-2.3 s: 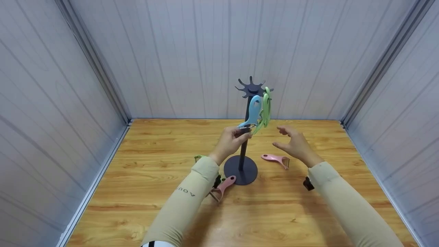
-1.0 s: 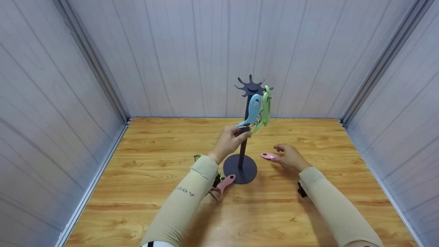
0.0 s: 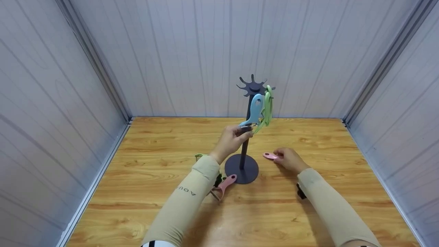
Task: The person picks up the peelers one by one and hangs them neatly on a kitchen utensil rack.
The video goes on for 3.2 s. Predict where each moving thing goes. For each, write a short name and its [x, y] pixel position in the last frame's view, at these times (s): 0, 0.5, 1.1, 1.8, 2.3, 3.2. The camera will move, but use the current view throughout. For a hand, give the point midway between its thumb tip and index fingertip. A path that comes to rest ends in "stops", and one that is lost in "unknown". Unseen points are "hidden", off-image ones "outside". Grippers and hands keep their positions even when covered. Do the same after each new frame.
pink peeler: [273, 156] [274, 149] [275, 137] [279, 127] [281, 116] [284, 101]
right hand: [272, 155] [271, 148] [272, 137] [275, 125] [278, 116] [282, 102]

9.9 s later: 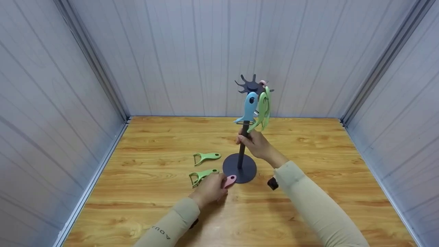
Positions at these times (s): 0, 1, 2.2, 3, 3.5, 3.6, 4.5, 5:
pink peeler: [228, 181] [227, 177] [212, 146] [215, 127] [215, 119] [216, 118] [227, 101] [232, 100]
left hand: [224, 185] [225, 178] [212, 147] [215, 127] [215, 121] [216, 119] [227, 103] [232, 102]

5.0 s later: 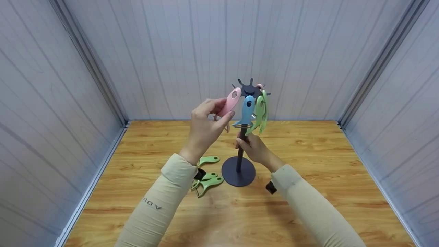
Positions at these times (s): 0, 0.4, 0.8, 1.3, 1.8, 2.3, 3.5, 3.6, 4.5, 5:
pink peeler: [230, 104] [232, 109] [237, 110] stops
left hand: [229, 105] [231, 110] [231, 113] [222, 124] [222, 137] [222, 148] [214, 171] [214, 173] [213, 184] [209, 190]

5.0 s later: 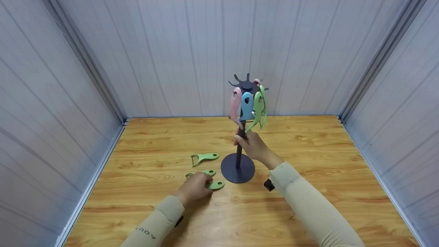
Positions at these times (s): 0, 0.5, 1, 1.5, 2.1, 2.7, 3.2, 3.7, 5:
green peeler: [215, 185] [216, 180] [214, 171] [214, 161] [212, 153] [211, 141] [211, 129] [213, 118] [221, 91]
left hand: [208, 187] [212, 183] [213, 173] [213, 163] [212, 154] [211, 142] [211, 129] [212, 118] [221, 91]

